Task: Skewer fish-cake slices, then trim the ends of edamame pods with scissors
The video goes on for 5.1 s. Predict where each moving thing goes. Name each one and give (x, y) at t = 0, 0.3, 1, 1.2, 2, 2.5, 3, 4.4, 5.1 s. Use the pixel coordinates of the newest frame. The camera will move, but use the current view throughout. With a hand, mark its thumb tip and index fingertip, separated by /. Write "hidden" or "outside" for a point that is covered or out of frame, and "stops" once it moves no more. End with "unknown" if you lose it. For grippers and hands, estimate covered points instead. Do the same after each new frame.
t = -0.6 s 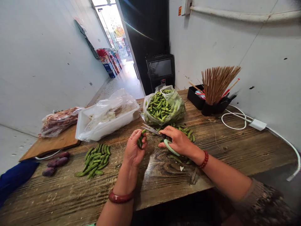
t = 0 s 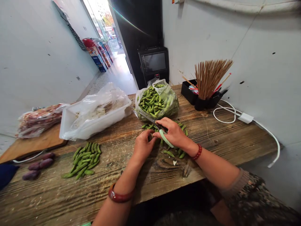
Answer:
scissors with pale green handles: (159, 128) (158, 129) (156, 131) (156, 134) (156, 134) (156, 131) (155, 133) (157, 129) (160, 126)
small handful of edamame pods: (150, 137) (150, 137) (131, 137) (130, 135) (134, 135) (133, 138) (133, 139) (132, 139) hidden
left hand: (157, 138)/(157, 134) (155, 137)/(158, 136) (137, 129)/(138, 128) (138, 130)/(136, 130) (144, 132)/(143, 134) (137, 129)/(136, 128) (141, 131)/(139, 131) (136, 132)/(133, 130) (131, 140)/(132, 139)
right hand: (154, 135)/(153, 124) (153, 136)/(153, 124) (153, 141)/(152, 128) (154, 144)/(151, 131) (153, 144)/(152, 136) (153, 142)/(152, 129) (153, 145)/(150, 131) (154, 137)/(153, 126) (155, 132)/(155, 122)

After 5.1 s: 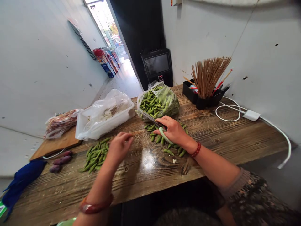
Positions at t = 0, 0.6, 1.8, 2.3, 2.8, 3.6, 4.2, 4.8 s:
scissors with pale green handles: (159, 126) (158, 125) (153, 134) (153, 135) (153, 135) (154, 137) (153, 136) (155, 132)
small handful of edamame pods: hidden hidden (134, 135) (140, 139) (139, 139) (141, 139) (143, 141) (132, 135)
left hand: (134, 139)/(135, 138) (155, 137)/(156, 136) (137, 131)/(138, 131) (144, 134)/(146, 135) (144, 135)/(146, 137) (145, 136)/(146, 140) (147, 136)/(149, 138) (132, 131)/(133, 129)
right hand: (154, 132)/(154, 122) (154, 131)/(154, 122) (153, 145)/(149, 132) (154, 145)/(150, 133) (154, 146)/(150, 134) (155, 146)/(152, 136) (154, 146)/(151, 137) (153, 141)/(152, 130)

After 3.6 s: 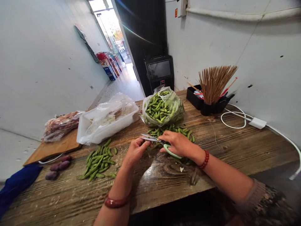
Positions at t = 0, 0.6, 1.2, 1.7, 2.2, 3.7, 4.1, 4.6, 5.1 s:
small handful of edamame pods: (147, 144) (149, 146) (138, 139) (142, 143) (147, 148) (140, 138) (141, 139) (143, 137) (149, 140)
left hand: (152, 141)/(153, 145) (154, 142)/(156, 143) (139, 136)/(139, 133) (144, 137)/(143, 134) (150, 138)/(152, 138) (144, 137)/(140, 134) (146, 138)/(143, 135) (148, 135)/(144, 136) (151, 136)/(146, 135)
right hand: (162, 152)/(158, 141) (161, 152)/(158, 142) (160, 146)/(158, 135) (160, 152)/(156, 138) (160, 149)/(157, 137) (159, 152)/(157, 138) (159, 152)/(156, 140) (157, 150)/(156, 140) (161, 143)/(157, 140)

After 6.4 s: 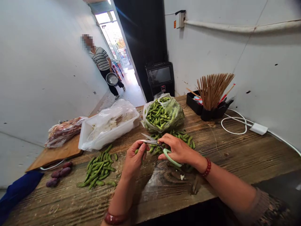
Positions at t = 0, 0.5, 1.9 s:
left hand: (147, 144)/(148, 147) (151, 145)/(152, 149) (115, 158)/(111, 152)
right hand: (160, 159)/(158, 144) (157, 161)/(157, 150) (160, 150)/(160, 139)

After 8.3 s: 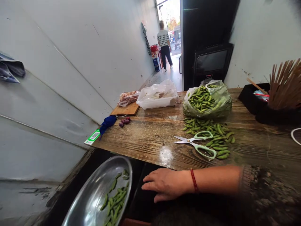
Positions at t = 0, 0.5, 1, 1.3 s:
right hand: (154, 206)/(142, 191) (158, 142)/(154, 136) (166, 104)/(163, 99) (165, 101)/(163, 99)

